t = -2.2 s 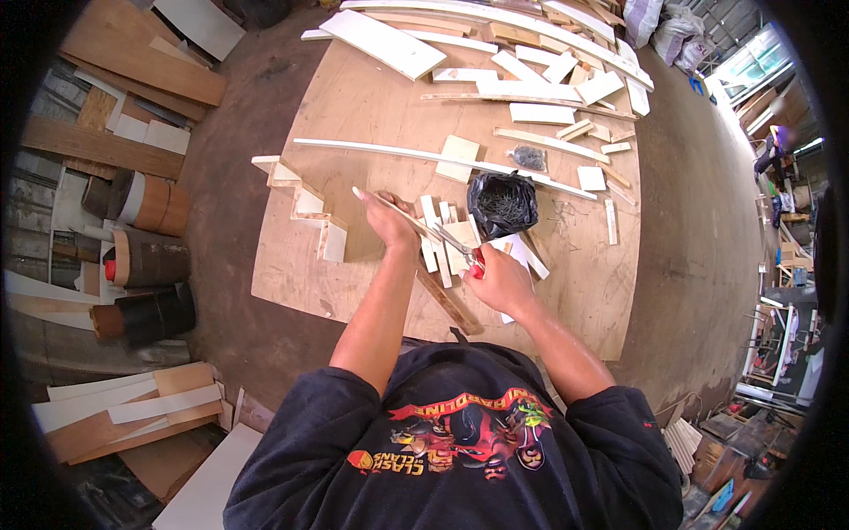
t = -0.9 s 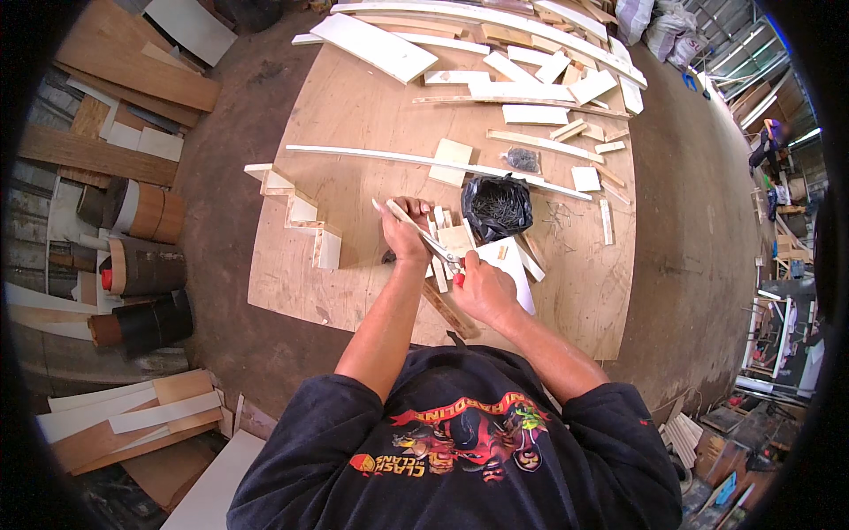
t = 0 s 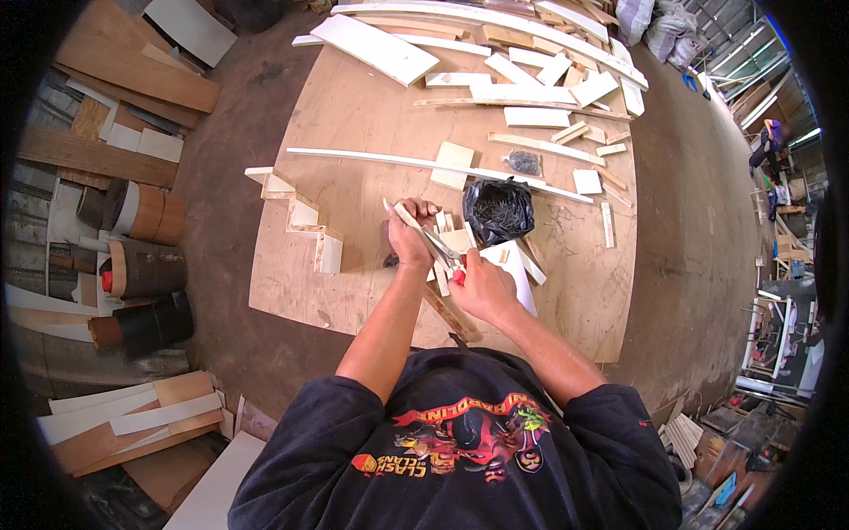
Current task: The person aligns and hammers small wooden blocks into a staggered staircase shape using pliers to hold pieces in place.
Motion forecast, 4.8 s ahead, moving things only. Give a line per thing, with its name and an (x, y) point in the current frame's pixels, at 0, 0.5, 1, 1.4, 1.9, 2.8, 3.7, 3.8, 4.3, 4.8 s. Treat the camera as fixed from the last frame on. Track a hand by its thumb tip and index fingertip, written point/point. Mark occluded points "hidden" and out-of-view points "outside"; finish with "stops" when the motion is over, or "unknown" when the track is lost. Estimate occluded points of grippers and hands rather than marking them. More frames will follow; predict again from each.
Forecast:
small narrow wooden strip: (418, 229) (418, 228) (420, 233) (422, 234) (420, 235) (422, 237) (428, 242) stops
left hand: (387, 202)/(412, 214) (389, 201)/(412, 215) (392, 209)/(414, 222) (397, 210)/(415, 224) (396, 211)/(414, 224) (400, 215)/(417, 225) (404, 226)/(427, 233) (408, 229)/(433, 237) (411, 232)/(431, 241) (418, 232)/(433, 246)

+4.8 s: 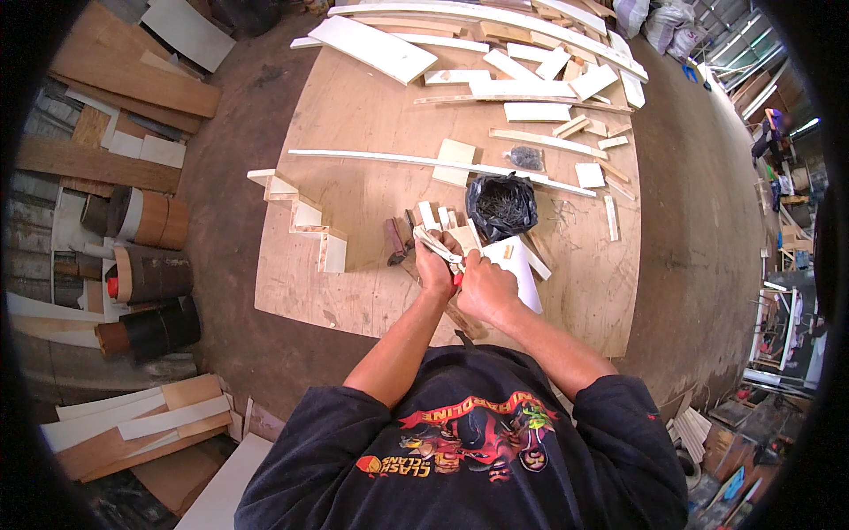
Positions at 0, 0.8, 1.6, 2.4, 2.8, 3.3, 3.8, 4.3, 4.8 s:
small narrow wooden strip: (432, 244) (432, 252) (435, 249) (433, 250) (428, 252) (417, 265) (413, 278) (411, 280) (383, 289)
red-handled metal shears: (454, 262) (450, 267) (451, 266) (449, 265) (444, 268) (442, 271) (490, 265) stops
left hand: (420, 230)/(436, 243) (418, 238)/(435, 249) (419, 233)/(438, 245) (417, 235)/(434, 241) (412, 239)/(431, 246) (399, 239)/(420, 248) (395, 242)/(416, 254) (395, 252)/(419, 255) (372, 263)/(385, 263)
right hand: (470, 284)/(478, 265) (468, 289)/(475, 275) (464, 289)/(473, 273) (457, 282)/(468, 271) (454, 288)/(465, 275) (439, 299)/(456, 280) (480, 275)/(509, 252) (405, 255)/(412, 259) (395, 252)/(410, 243)

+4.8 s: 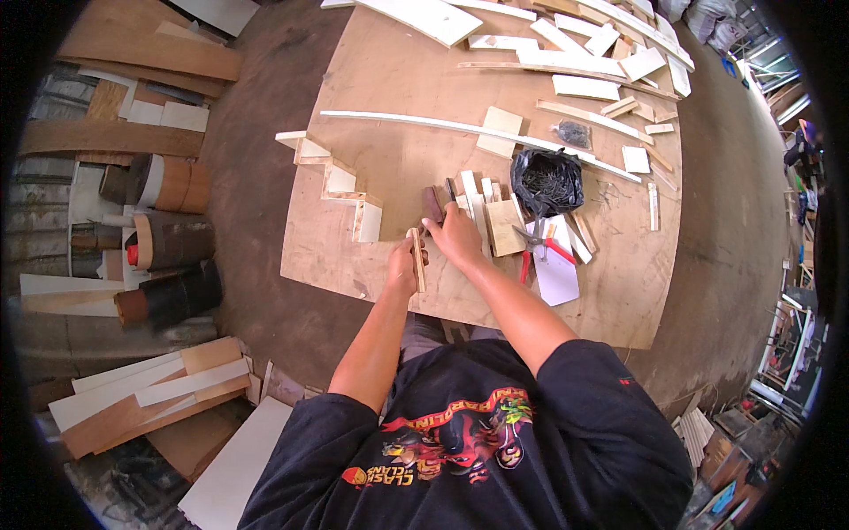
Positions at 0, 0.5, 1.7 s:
small narrow wooden strip: (418, 260) (412, 281) (339, 341)
reddish-brown sandpaper piece: (432, 204) (402, 222) (329, 316)
left hand: (408, 232)/(421, 232) (405, 254)/(414, 253) (331, 328)/(342, 327)
right hand: (433, 222)/(450, 213) (415, 240)/(421, 227) (343, 332)/(336, 316)

